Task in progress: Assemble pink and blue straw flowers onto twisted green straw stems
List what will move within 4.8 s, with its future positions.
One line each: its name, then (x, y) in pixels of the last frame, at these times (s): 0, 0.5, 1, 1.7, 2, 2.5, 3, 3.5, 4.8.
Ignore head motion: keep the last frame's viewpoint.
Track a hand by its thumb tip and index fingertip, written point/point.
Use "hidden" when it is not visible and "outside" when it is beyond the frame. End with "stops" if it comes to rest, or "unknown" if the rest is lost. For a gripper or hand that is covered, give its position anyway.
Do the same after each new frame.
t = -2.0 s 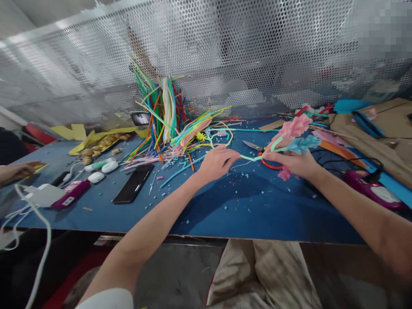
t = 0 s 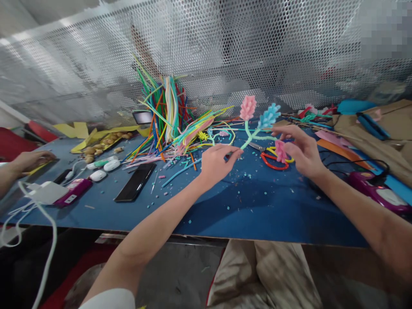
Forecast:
pink and blue flower sprig with green stem: (252, 136) (266, 143) (267, 142) (262, 142) (267, 143) (267, 142) (268, 143) (269, 141) (266, 145)
left hand: (242, 152)/(240, 152) (253, 161)/(250, 162) (255, 161)/(257, 163) (259, 164)/(257, 168) (256, 163)/(257, 165) (257, 163)/(257, 168) (259, 164)/(258, 169) (259, 165)/(260, 167) (253, 165)/(251, 168)
right hand: (282, 144)/(273, 132) (256, 156)/(250, 151) (260, 153)/(256, 153) (259, 153)/(255, 147) (259, 154)/(260, 151) (261, 152)/(259, 150) (261, 156)/(260, 155) (262, 154)/(258, 149) (256, 158)/(256, 153)

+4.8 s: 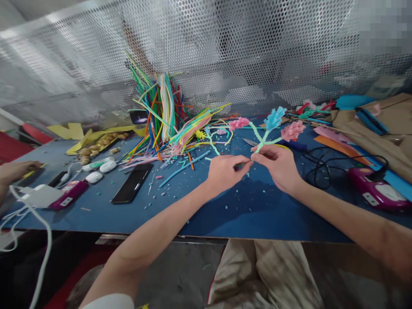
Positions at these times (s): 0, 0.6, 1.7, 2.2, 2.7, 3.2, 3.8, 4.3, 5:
pink and blue flower sprig with green stem: (263, 142) (267, 141) (263, 141) (269, 146) (260, 142) (262, 137) (261, 137) (269, 139) (272, 145)
left hand: (251, 164)/(249, 167) (255, 162)/(258, 166) (253, 163)/(255, 167) (262, 178)/(261, 184) (250, 164)/(250, 167) (258, 164)/(258, 169) (256, 166)/(255, 171) (252, 163)/(251, 161) (250, 159)/(248, 157)
right hand: (253, 156)/(254, 151) (258, 153)/(256, 141) (257, 154)/(255, 153) (263, 166)/(260, 167) (253, 155)/(254, 155) (259, 151)/(255, 154) (258, 153)/(254, 149) (259, 150)/(260, 151) (257, 152)/(259, 155)

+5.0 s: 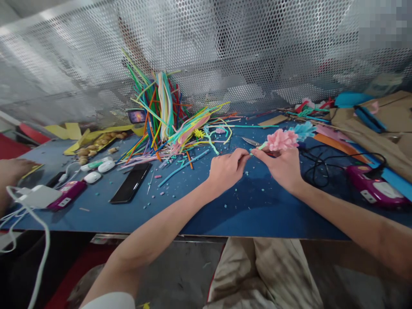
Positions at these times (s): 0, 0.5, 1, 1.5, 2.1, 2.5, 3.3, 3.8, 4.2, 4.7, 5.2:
pink and blue flower sprig with green stem: (270, 143) (271, 143) (269, 139) (262, 138) (264, 138) (266, 141) (270, 137) (256, 137) (261, 137) (269, 137) (266, 138)
left hand: (248, 158)/(246, 156) (247, 154)/(247, 154) (251, 157)/(253, 164) (254, 161)/(254, 163) (254, 160)/(256, 166) (258, 173)/(260, 177) (254, 165)/(257, 167) (253, 167)/(252, 171) (250, 165)/(253, 168) (246, 160)/(244, 159) (246, 159)/(246, 160)
right hand: (255, 151)/(257, 154) (255, 151)/(254, 154) (257, 150)/(257, 149) (252, 154)/(251, 149) (255, 150)/(254, 148) (261, 158)/(257, 157) (257, 155)/(256, 155) (251, 158)/(247, 154) (252, 156)/(248, 153) (256, 153)/(253, 151) (256, 154)/(252, 154)

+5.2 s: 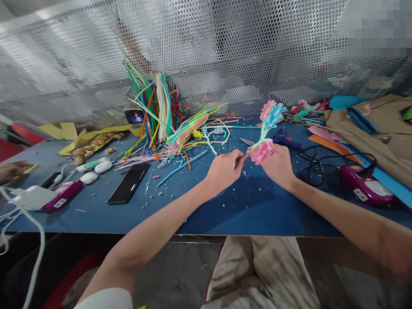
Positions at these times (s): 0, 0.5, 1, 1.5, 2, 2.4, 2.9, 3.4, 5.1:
pink and blue flower sprig with green stem: (263, 139) (265, 140) (267, 143) (270, 140) (270, 145) (269, 146) (268, 147) (272, 149) (270, 162)
left hand: (244, 159)/(244, 160) (243, 156)/(244, 159) (242, 155)/(242, 157) (236, 148)/(235, 145) (246, 157)/(247, 154) (247, 159)/(245, 159) (244, 157)/(245, 158) (244, 156)/(246, 157) (241, 161)/(239, 164)
right hand: (253, 154)/(250, 154) (252, 153)/(248, 153) (250, 154)/(249, 154) (253, 149)/(253, 148) (250, 154)/(251, 152) (249, 155)/(249, 154) (247, 156)/(247, 154) (243, 157)/(248, 155) (263, 163)/(259, 160)

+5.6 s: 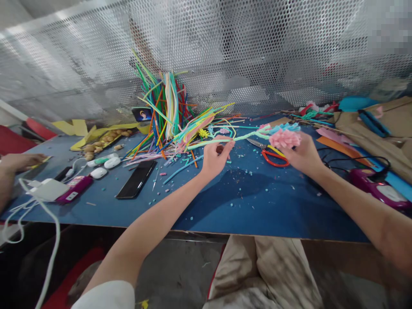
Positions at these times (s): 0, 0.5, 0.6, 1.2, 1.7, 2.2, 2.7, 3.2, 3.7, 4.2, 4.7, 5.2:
pink and blue flower sprig with green stem: (261, 134) (278, 153) (278, 152) (281, 151) (281, 153) (282, 157) (281, 154) (280, 151) (279, 150) (281, 156) (281, 154) (279, 158)
left hand: (234, 143)/(233, 144) (251, 159)/(253, 157) (251, 159)/(253, 158) (252, 161)/(252, 157) (254, 158)/(252, 163) (256, 165)/(255, 166) (256, 163)/(255, 164) (246, 160)/(255, 159) (250, 161)/(254, 159) (256, 159)/(256, 162) (252, 160)/(253, 161) (252, 162)/(252, 160)
right hand: (273, 144)/(273, 142) (256, 154)/(252, 158) (256, 154)/(253, 158) (257, 154)/(258, 158) (256, 158)/(256, 161) (257, 164)/(257, 166) (256, 161)/(258, 161) (258, 154)/(257, 160) (257, 154)/(258, 158) (259, 157)/(258, 159) (259, 157)/(259, 158) (255, 159)/(258, 161)

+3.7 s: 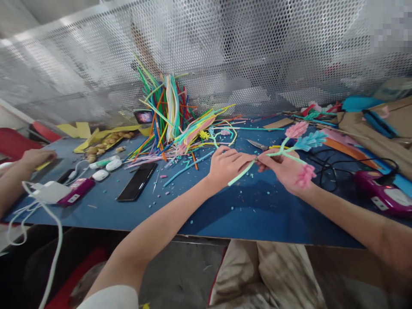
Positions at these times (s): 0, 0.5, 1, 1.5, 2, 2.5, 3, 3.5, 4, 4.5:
pink and blue flower sprig with green stem: (281, 152) (283, 158) (283, 156) (281, 160) (283, 148) (286, 147) (287, 144) (288, 147) (288, 150) (281, 154)
right hand: (259, 156)/(259, 160) (260, 159)/(259, 162) (260, 159)/(261, 161) (257, 161)/(259, 163) (261, 155)/(260, 159) (260, 156)/(259, 161) (261, 158)/(259, 162) (259, 158)/(258, 161) (264, 159)/(256, 160) (259, 166)/(251, 163)

